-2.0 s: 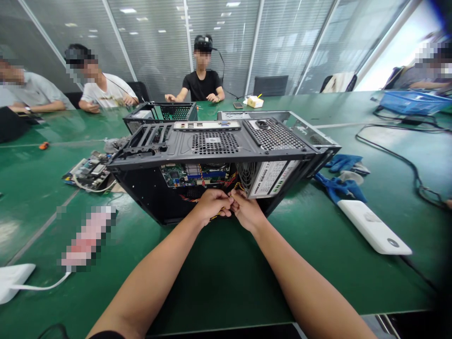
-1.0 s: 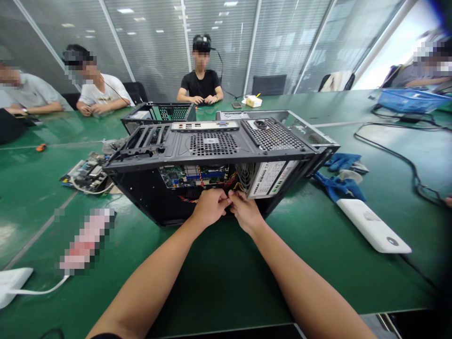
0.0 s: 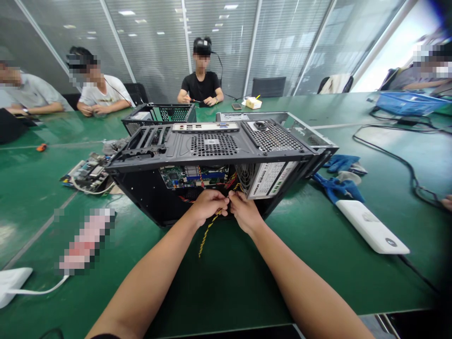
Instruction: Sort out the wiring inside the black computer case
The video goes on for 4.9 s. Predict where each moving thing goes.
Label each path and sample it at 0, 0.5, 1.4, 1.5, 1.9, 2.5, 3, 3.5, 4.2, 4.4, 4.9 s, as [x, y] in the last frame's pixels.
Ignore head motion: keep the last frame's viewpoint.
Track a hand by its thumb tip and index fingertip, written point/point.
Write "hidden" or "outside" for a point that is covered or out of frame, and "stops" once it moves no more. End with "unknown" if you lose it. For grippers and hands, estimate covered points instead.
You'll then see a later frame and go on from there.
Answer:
yellow and black twisted cable: [212, 221] [208, 221] [228, 200] stops

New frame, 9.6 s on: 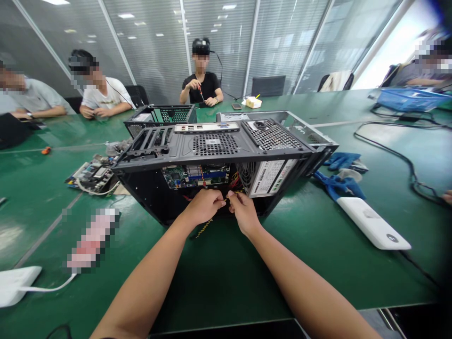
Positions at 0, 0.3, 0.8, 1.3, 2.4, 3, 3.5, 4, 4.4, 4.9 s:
yellow and black twisted cable: [210, 220] [227, 198] [220, 201] [217, 198] [206, 213] [208, 207] stops
red and orange wire bundle: [203, 179] [203, 179] [203, 179] [203, 179] [198, 185] [197, 183] [197, 186] [199, 187] [200, 186] [196, 187]
left hand: [224, 203]/[222, 207] [224, 201]/[222, 204] [212, 203]/[214, 205] [204, 202]/[210, 202] [198, 184]/[197, 188] [196, 184]/[195, 190] [197, 186]/[196, 193] [202, 190]/[195, 193] [200, 189]/[200, 191] [197, 190]/[194, 192]
right hand: [229, 191]/[232, 201] [231, 190]/[234, 201] [226, 195]/[227, 200] [225, 203]/[222, 202] [218, 203]/[213, 204] [194, 171]/[193, 177] [192, 178]/[200, 186] stops

